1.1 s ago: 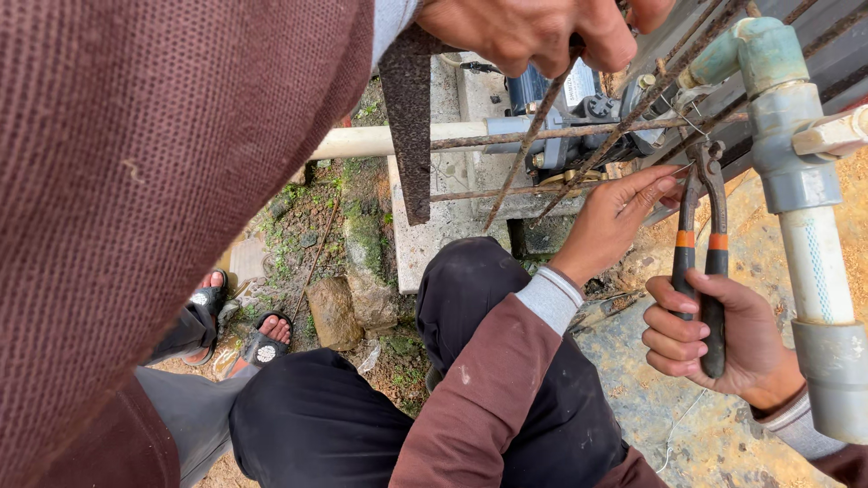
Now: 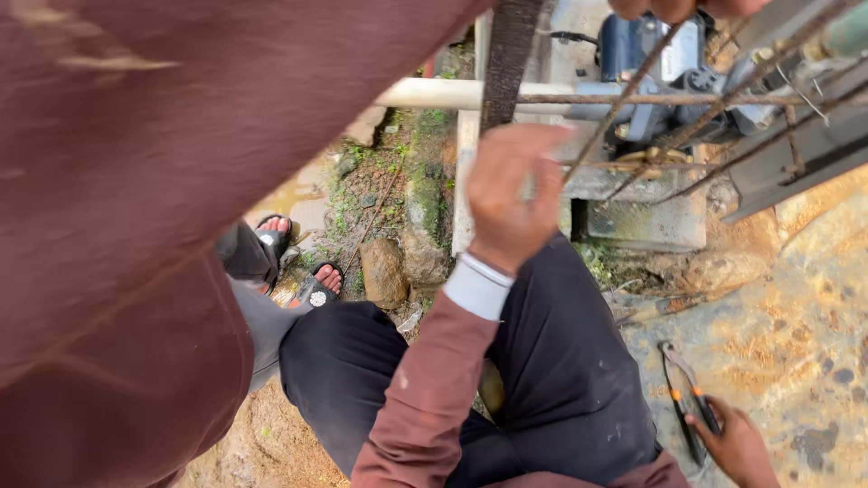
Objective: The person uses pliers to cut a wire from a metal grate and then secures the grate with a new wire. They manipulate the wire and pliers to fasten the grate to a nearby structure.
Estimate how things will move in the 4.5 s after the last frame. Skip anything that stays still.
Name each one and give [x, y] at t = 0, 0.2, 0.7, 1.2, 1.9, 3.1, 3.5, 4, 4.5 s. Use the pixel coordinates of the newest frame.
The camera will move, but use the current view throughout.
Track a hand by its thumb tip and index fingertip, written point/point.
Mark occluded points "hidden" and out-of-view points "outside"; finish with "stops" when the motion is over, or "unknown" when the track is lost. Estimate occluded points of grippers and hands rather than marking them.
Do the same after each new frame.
left hand: [546, 153]/[561, 137] [415, 100]/[411, 64] [431, 124]/[416, 83] [429, 125]/[415, 87] [437, 118]/[415, 71] [445, 133]/[429, 84] [398, 128]/[385, 89] [394, 120]/[384, 85] [397, 116]/[387, 80]
right hand: [681, 404]/[704, 385] [733, 389]/[733, 381] outside/[844, 296] outside/[854, 294] outside/[839, 270] [724, 335]/[729, 324] [679, 383]/[706, 368] [664, 389]/[689, 365] [663, 380]/[685, 357]

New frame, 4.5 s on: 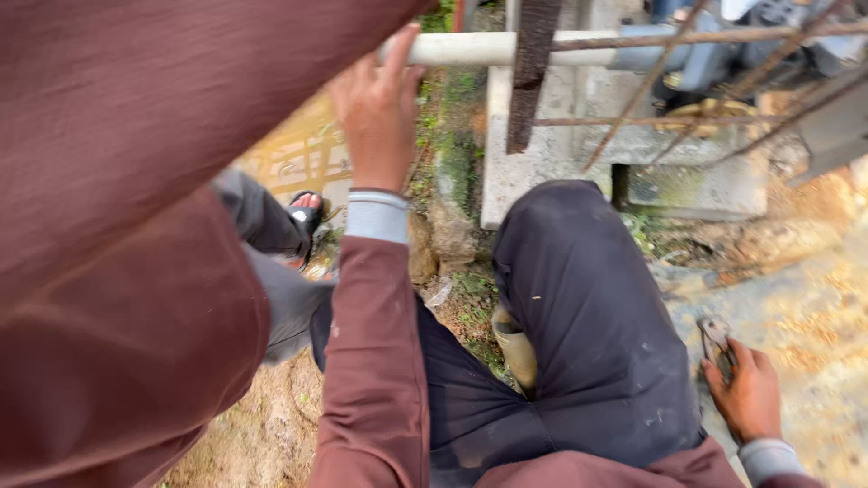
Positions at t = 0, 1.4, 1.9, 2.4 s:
pliers with black and orange handles: [723, 362] [835, 404] hidden hidden
left hand: [419, 70]/[408, 30] [361, 149]/[354, 109] [401, 185]/[392, 132] [387, 333]/[370, 309]
right hand: [704, 360]/[729, 336] [681, 262]/[682, 251] [656, 206]/[645, 199] [572, 237]/[560, 226]

